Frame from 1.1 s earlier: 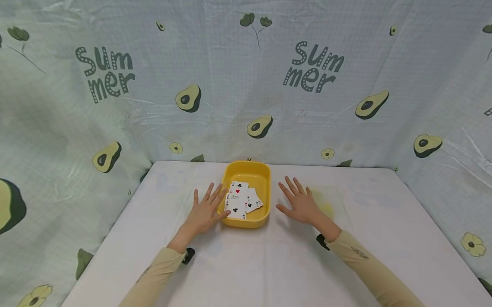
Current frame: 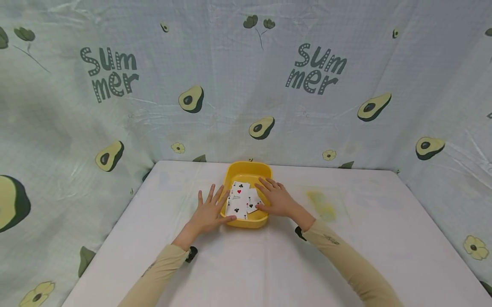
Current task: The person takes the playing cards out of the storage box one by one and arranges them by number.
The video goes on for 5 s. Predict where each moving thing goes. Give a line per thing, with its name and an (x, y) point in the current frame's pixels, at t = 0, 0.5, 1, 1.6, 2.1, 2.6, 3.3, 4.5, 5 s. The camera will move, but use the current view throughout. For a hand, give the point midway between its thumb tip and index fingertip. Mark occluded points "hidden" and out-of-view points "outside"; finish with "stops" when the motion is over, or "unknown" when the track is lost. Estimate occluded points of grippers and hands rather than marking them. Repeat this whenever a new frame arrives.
ace of clubs playing card: (237, 210) (237, 210) (237, 210) (238, 210) (241, 208) (244, 205) (254, 197) (280, 184) (292, 179)
right hand: (252, 195) (242, 200) (235, 207) (237, 212) (239, 210) (241, 205) (253, 196) (280, 184) (292, 180)

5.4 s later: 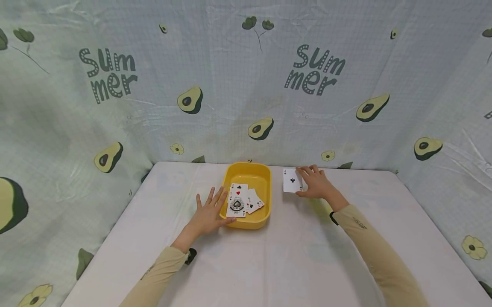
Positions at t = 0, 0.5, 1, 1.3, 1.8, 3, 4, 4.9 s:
right hand: (293, 181) (291, 184) (291, 187) (291, 188) (292, 188) (291, 184) (261, 186) (238, 201)

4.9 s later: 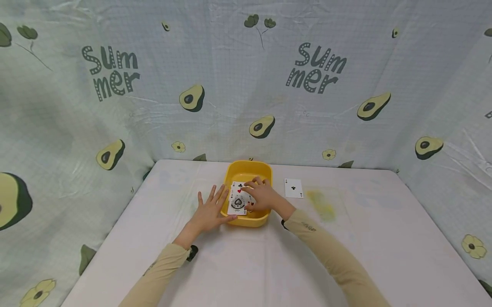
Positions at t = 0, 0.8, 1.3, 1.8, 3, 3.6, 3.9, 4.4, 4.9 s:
ace of spades playing card: (238, 203) (238, 203) (238, 203) (239, 202) (247, 192) (261, 185) (269, 182) (284, 181) (300, 179)
right hand: (240, 199) (235, 207) (236, 208) (236, 205) (247, 193) (262, 186) (270, 184) (284, 182) (301, 181)

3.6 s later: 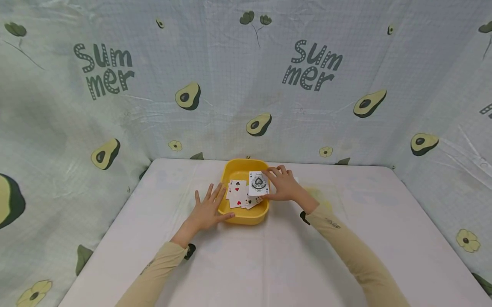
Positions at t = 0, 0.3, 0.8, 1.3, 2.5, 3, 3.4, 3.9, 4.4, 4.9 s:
ace of spades playing card: (258, 183) (266, 180) (281, 178) (297, 177) (314, 185) stops
right hand: (259, 184) (267, 182) (281, 180) (298, 179) (316, 185) (315, 186) (315, 185) (314, 186) (308, 188) (297, 187)

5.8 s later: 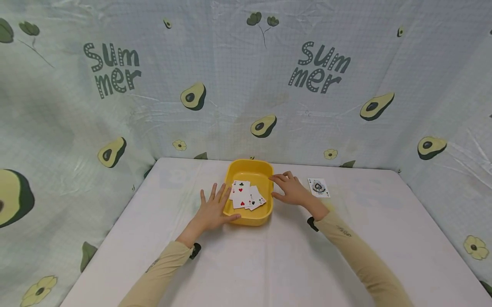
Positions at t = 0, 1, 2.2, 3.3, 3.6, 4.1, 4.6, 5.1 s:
right hand: (267, 186) (243, 197) (238, 200) (238, 203) (239, 202) (240, 199) (242, 198) (244, 192)

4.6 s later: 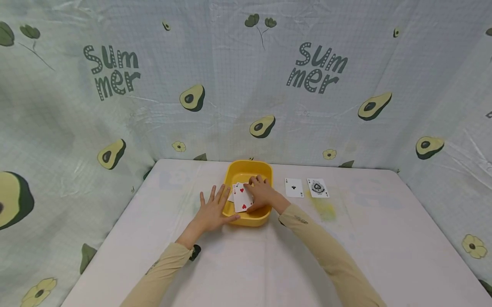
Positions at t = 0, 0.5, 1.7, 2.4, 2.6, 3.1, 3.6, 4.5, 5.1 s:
two of hearts playing card: (243, 198) (245, 192) (266, 187) (286, 196) (293, 198) (299, 206) (297, 209) stops
right hand: (241, 198) (244, 192) (267, 187) (287, 196) (292, 199) (298, 205) (297, 209) (298, 211) (296, 205)

